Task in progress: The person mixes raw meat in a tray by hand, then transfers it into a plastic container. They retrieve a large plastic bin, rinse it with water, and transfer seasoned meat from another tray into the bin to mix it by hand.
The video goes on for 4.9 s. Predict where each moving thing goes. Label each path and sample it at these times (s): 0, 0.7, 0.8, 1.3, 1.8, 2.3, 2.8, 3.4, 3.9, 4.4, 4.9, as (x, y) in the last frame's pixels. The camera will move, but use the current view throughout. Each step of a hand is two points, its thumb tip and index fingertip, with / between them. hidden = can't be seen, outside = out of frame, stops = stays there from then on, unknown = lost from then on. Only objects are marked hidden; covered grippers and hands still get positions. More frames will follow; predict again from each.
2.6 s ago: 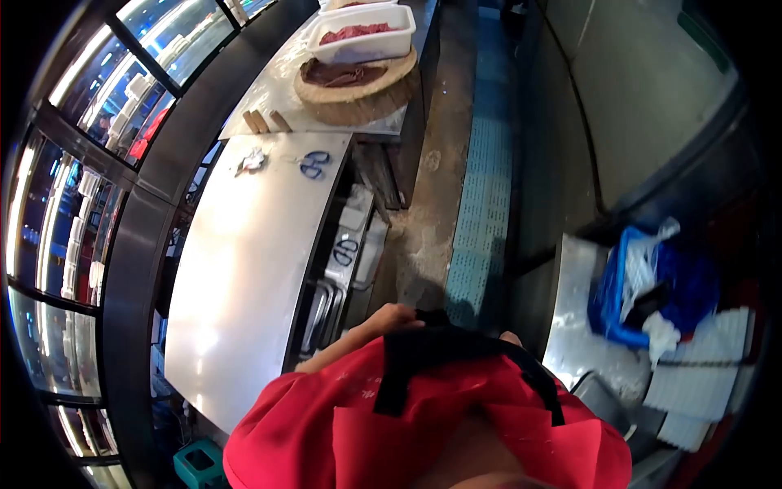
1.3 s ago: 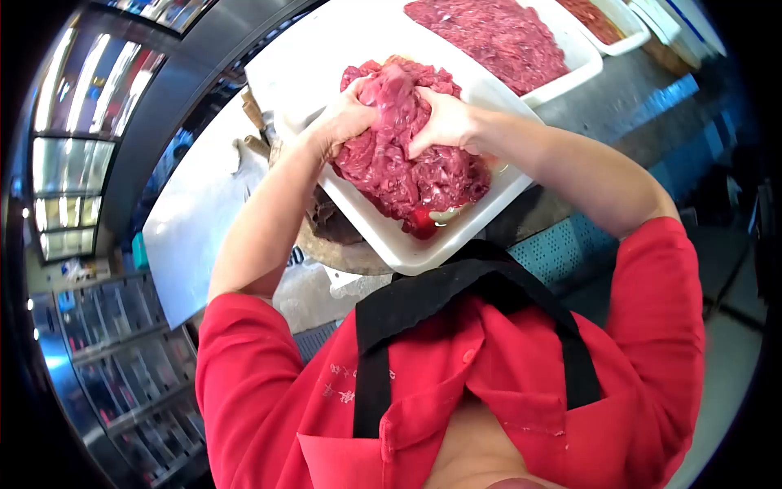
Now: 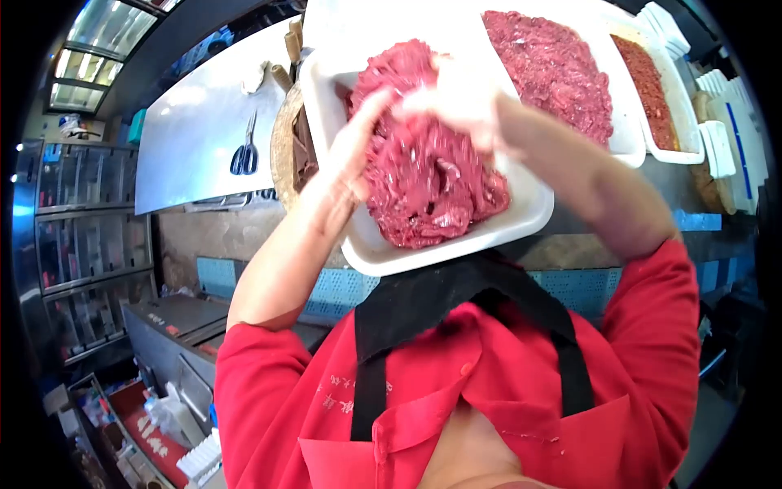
pile of raw red meat slices: (422, 153) (420, 146) (421, 150) (416, 154) (427, 165) (416, 143) (419, 155) (423, 126) (419, 156) stops
left hand: (389, 90)/(406, 102) (389, 109)/(360, 74) (384, 106)/(356, 68) (399, 70)/(410, 73) (396, 148)/(372, 95) (389, 101)/(389, 91) (427, 227)/(411, 159) (385, 91)/(382, 61) (391, 163)/(367, 121) (367, 76)/(352, 81) (392, 93)/(389, 81)
right hand: (403, 106)/(399, 91) (467, 203)/(437, 192) (464, 158)/(442, 126) (407, 100)/(389, 82) (427, 136)/(400, 75) (401, 108)/(394, 68) (447, 161)/(429, 99) (411, 59)/(374, 24) (429, 122)/(395, 78) (481, 165)/(438, 103) (419, 96)/(393, 55)

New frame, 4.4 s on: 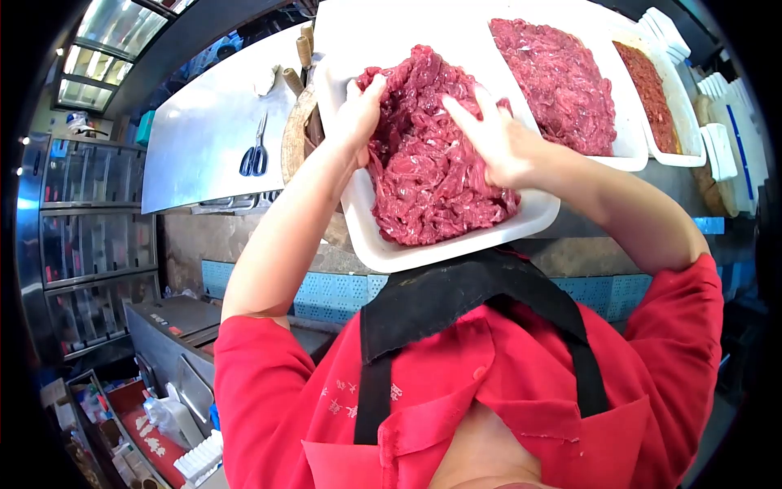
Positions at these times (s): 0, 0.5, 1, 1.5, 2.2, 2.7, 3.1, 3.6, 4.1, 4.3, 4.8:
pile of raw red meat slices: (430, 153) (433, 152) (438, 153) (424, 129) (427, 154) (445, 165) (427, 145) (432, 140) (431, 145) (424, 137) (431, 150)
left hand: (380, 78)/(364, 84) (405, 94)/(402, 83) (394, 108)/(372, 73) (390, 41)/(400, 43) (433, 101)/(441, 112) (396, 143)/(399, 124) (433, 142)/(437, 150) (394, 74)/(392, 51) (405, 198)/(408, 185) (363, 145)/(370, 139) (326, 123)/(335, 117)
right hand: (490, 165)/(449, 105) (432, 95)/(406, 57) (454, 108)/(419, 50) (410, 57)/(393, 39) (416, 159)/(408, 119) (428, 139)/(408, 78) (437, 196)/(435, 170) (441, 59)/(412, 35) (419, 77)/(397, 64) (418, 170)/(392, 160) (423, 75)/(411, 69)

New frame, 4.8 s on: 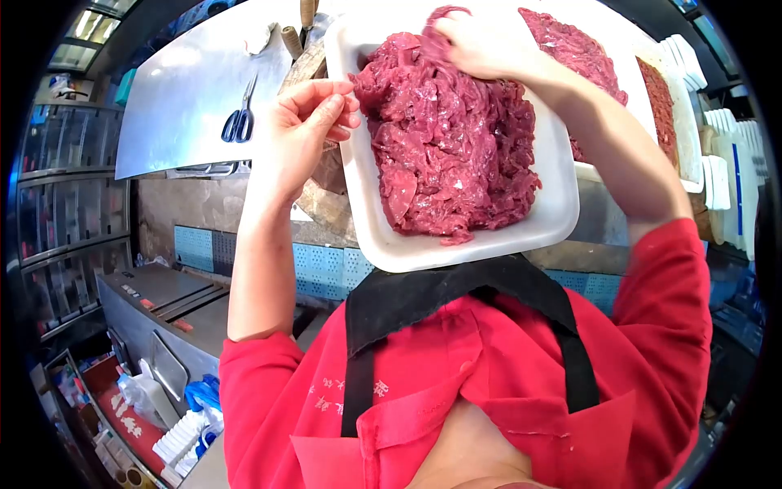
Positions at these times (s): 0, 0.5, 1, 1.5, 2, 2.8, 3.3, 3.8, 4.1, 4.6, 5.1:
pile of raw red meat slices: (446, 137) (438, 132) (450, 145) (480, 131) (455, 150) (483, 142) (460, 140) (478, 141) (453, 132) (452, 138) (446, 137)
left hand: (342, 95)/(350, 88) (355, 38)/(356, 27) (429, 34)/(432, 53) outside (440, 77)/(438, 94) (464, 165)/(463, 95) (462, 93)/(456, 80) (447, 185)/(453, 149) (391, 74)/(392, 58) (367, 58)/(365, 42) (356, 58)/(353, 42)
right hand: (450, 55)/(437, 45) (495, 191)/(484, 190) (434, 80)/(427, 47) outside (446, 104)/(466, 85) (515, 111)/(486, 84) (465, 141)/(449, 103) outside (403, 191)/(381, 151) (466, 73)/(434, 32) (507, 184)/(487, 160)

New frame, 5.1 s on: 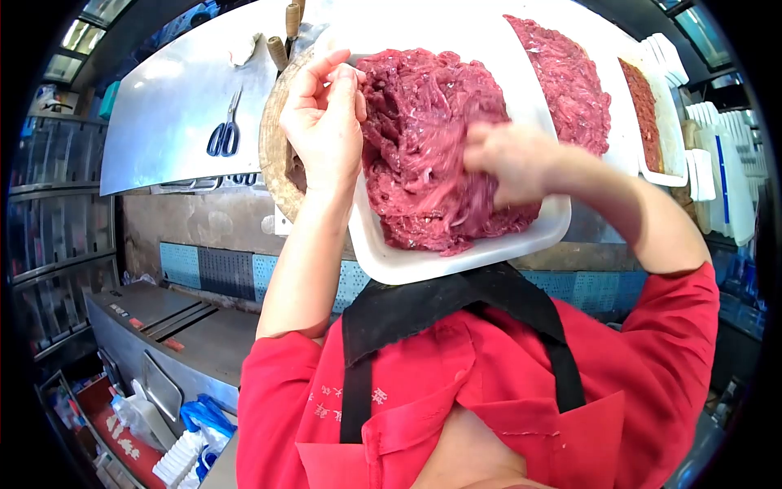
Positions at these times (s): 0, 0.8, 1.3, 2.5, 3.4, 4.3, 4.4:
pile of raw red meat slices: (437, 147) (440, 153) (436, 143) (466, 103) (442, 124) (446, 136) (446, 136)
large pile of raw pink-red meat slices: (565, 83) (565, 83) (565, 83) (565, 83) (565, 83) (575, 98) (586, 101)
left hand: (351, 68)/(347, 51) (351, 69)/(347, 51) (352, 68)/(350, 52) outside (425, 70)/(427, 42) (638, 132)/(619, 98) (582, 108)/(559, 82)
right hand: (500, 191)/(478, 168) (511, 145)/(499, 145) (478, 216)/(446, 193) outside (472, 114)/(451, 61) (584, 136)/(585, 109) (591, 158)/(587, 127)

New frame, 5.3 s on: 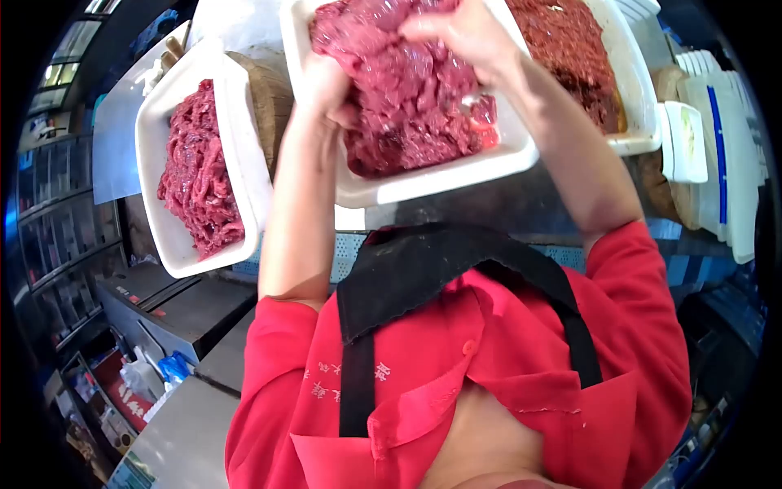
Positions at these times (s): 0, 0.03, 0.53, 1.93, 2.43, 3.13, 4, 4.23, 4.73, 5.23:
large pile of raw pink-red meat slices: (403, 79) (403, 77) (404, 82) (405, 80) (401, 65) (410, 78) (410, 83) (414, 91) stops
left hand: (360, 29)/(371, 27) (361, 26)/(368, 22) (370, 104)/(343, 97) (359, 61)/(325, 68) (372, 8)/outside (383, 60)/(338, 11) (368, 39)/outside (387, 4)/outside (395, 39)/(408, 45) (374, 100)/(364, 59)
right hand: (406, 24)/(397, 9) (413, 15)/(406, 0) (454, 112)/(456, 100) (442, 75)/(462, 68) (403, 23)/(389, 5) (453, 56)/(426, 8) (424, 79)/(381, 57) (417, 40)/(384, 11) (411, 53)/(398, 42) (450, 91)/(383, 74)

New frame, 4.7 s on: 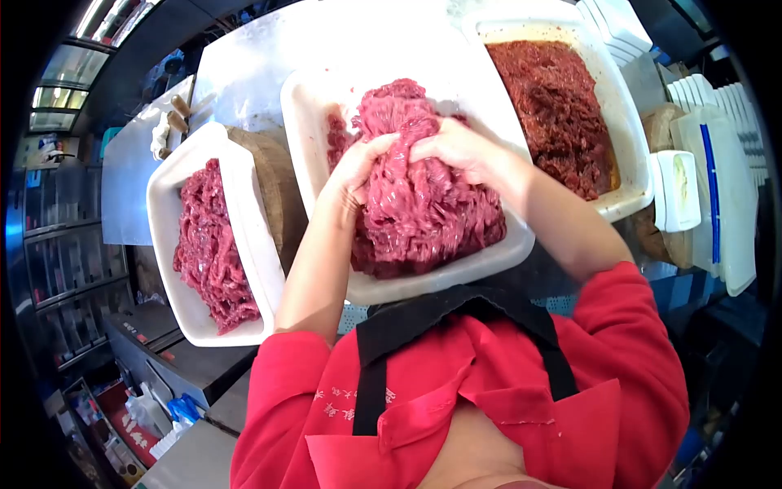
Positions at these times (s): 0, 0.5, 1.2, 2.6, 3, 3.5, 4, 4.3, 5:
large pile of raw pink-red meat slices: (415, 181) (410, 175) (419, 197) (421, 201) (428, 185) (421, 197) (405, 189) (408, 206) (408, 185)
left hand: (393, 132)/(406, 132) (375, 187)/(364, 144) (384, 146)/(396, 144) (380, 153)/(386, 143) (397, 212)/(374, 192) (369, 164)/(365, 150) (389, 184)/(396, 181) (379, 168)/(368, 144) (384, 128)/(393, 120)
right hand: (409, 151)/(396, 134) (446, 180)/(383, 167) (418, 159)/(405, 151) (404, 159)/(405, 139) (428, 251)/(449, 171) (403, 134)/(389, 101) (401, 221)/(388, 193) (419, 150)/(407, 105) (396, 160)/(379, 123)

